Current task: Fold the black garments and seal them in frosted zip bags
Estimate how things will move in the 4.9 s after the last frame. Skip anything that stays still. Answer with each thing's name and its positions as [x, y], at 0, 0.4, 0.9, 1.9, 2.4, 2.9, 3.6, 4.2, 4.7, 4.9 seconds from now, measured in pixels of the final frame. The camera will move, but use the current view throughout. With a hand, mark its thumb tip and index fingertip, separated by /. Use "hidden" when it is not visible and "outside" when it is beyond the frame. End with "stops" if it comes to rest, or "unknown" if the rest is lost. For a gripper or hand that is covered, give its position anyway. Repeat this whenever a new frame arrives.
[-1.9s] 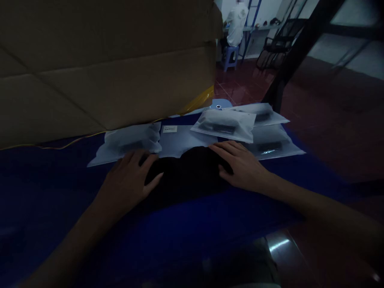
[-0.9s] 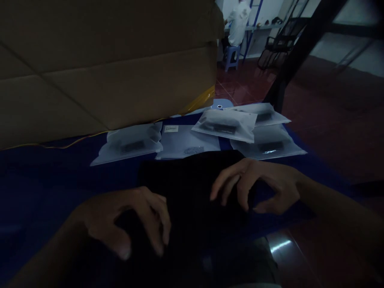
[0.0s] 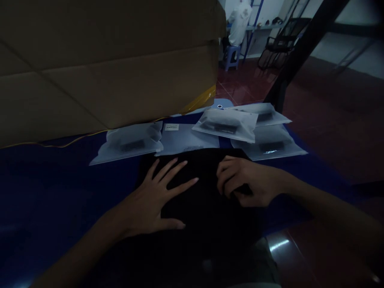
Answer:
black garment: [195, 208] [194, 200] [194, 200] [192, 196] [186, 188] [187, 180] [193, 179] [194, 177] stops
right hand: [237, 200]/[232, 205] [214, 187]/[200, 160] [215, 182]/[201, 159] [259, 240]/[210, 208] [227, 200]/[224, 202] [223, 157]/[221, 156] [212, 196]/[196, 169] [220, 165]/[211, 152] [222, 163]/[223, 161] [221, 160]/[224, 158]

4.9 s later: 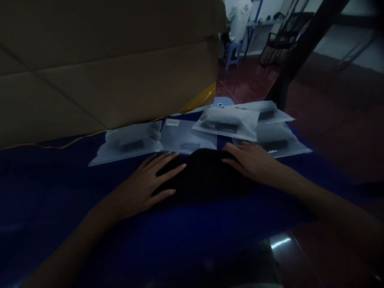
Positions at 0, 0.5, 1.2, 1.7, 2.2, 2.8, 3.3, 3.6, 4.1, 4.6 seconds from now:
black garment: [197, 178] [215, 184] [193, 196] [185, 176] [188, 182] [203, 178] [204, 177] [192, 184] [192, 183] [198, 180]
left hand: [173, 191]/[185, 167] [189, 208]/[204, 186] [174, 197]/[190, 199] [161, 169]/[172, 162] [168, 180]/[184, 170] [182, 215]/[195, 186] [192, 212]/[199, 188] [194, 198]/[198, 172] [191, 201]/[192, 164] [183, 186]/[183, 159]
right hand: [222, 160]/[224, 158] [228, 163]/[214, 147] [220, 205]/[194, 155] [210, 199]/[202, 193] [207, 199]/[190, 178] [211, 169]/[225, 154] [213, 173]/[220, 146] [207, 214]/[195, 187] [203, 200]/[201, 180] [217, 180]/[198, 177]

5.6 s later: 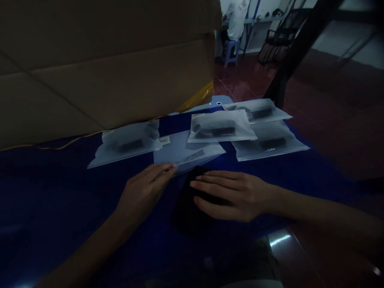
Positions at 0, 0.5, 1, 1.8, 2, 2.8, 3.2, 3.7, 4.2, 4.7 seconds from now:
black garment: [192, 204] [189, 205] [204, 189] [203, 171] [198, 170] [204, 174] [205, 172] [194, 163] [193, 161] [194, 173]
frosted zip bag: [186, 152] [188, 157] [193, 165] [201, 170] [198, 168] [206, 174] [207, 172] [196, 164] [193, 162] [194, 171]
left hand: [167, 177]/[177, 169] [175, 184]/[183, 175] [177, 197]/[194, 192] [188, 198]/[190, 203] [179, 187]/[180, 196] [180, 212]/[199, 211] [182, 206]/[194, 208] [174, 187]/[175, 195] [169, 186]/[170, 196] [189, 213]/[192, 166]
right hand: [205, 202]/[196, 201] [203, 193]/[192, 189] [220, 168]/[206, 163] [220, 171]/[211, 168] [206, 185]/[197, 178] [199, 228]/[197, 222] [203, 218]/[209, 216] [215, 171]/[216, 176] [234, 153]/[230, 158] [218, 194]/[215, 194]

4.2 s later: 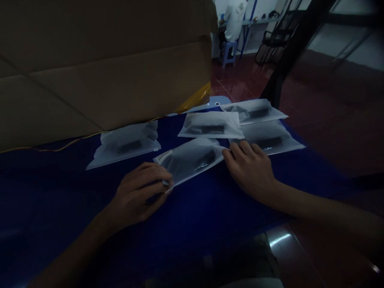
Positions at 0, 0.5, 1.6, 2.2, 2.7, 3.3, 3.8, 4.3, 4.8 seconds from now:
black garment: [192, 161] [193, 172] [191, 175] [191, 170] [189, 172] [129, 133] [115, 136] hidden hidden
frosted zip bag: [192, 161] [192, 170] [190, 173] [191, 169] [189, 171] [128, 133] [114, 135] stops
frosted zip bag: [211, 126] [211, 126] [211, 126] [211, 126] [211, 126] [210, 126] [208, 128] [200, 156] [199, 160]
left hand: [169, 186]/[169, 195] [188, 212]/[191, 166] [193, 209]/[192, 165] [186, 190]/[192, 162] [172, 179]/[189, 164] [108, 145]/[115, 124] [132, 147]/[121, 126] [187, 192]/[193, 185] [191, 198]/[196, 201]
right hand: [232, 152]/[229, 157] [217, 192]/[213, 193] [203, 202]/[190, 166] [202, 196]/[189, 166] [203, 191]/[192, 171] [228, 142]/[218, 128] [228, 140]/[221, 140] [204, 189]/[207, 191] [202, 208]/[200, 203]

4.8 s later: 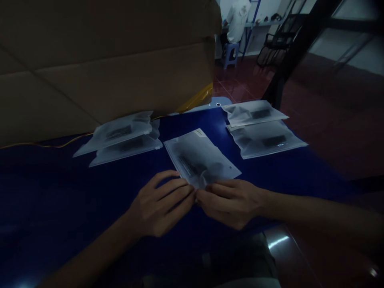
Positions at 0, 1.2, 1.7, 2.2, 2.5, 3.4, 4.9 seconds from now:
frosted zip bag: [200, 158] [193, 158] [191, 149] [196, 149] [199, 155] [199, 157] [190, 128]
black garment: [198, 160] [193, 161] [191, 153] [194, 152] [197, 161] [204, 205] [199, 176]
left hand: [191, 196]/[197, 199] [172, 174]/[180, 176] [167, 173]/[165, 176] [172, 173]/[175, 175] [171, 175]/[174, 179] [184, 187]/[185, 161] [180, 179]/[182, 152]
right hand: [202, 206]/[201, 202] [214, 174]/[216, 178] [225, 153]/[221, 157] [206, 186]/[194, 180] [208, 178]/[193, 171] [205, 217]/[207, 216] [220, 155]/[210, 145]

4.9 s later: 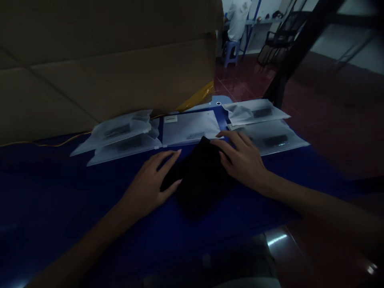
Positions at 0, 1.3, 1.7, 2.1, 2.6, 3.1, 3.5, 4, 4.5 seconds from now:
black garment: [199, 176] [200, 163] [190, 165] [188, 164] [190, 167] [195, 206] [193, 189] [191, 189] [191, 191]
left hand: [180, 179]/[182, 152] [170, 181]/[171, 179] [163, 174]/[158, 147] [157, 162]/[156, 157] [150, 193]/[145, 187] [161, 199]/[180, 184] [184, 215]/[195, 174] [184, 242]/[197, 179] [183, 216]/[188, 167]
right hand: [221, 154]/[211, 144] [229, 145]/[231, 146] [234, 149]/[217, 133] [221, 155]/[216, 128] [228, 153]/[228, 148] [254, 202]/[224, 195] [216, 182]/[205, 165] [208, 188]/[196, 159] [209, 183]/[198, 156]

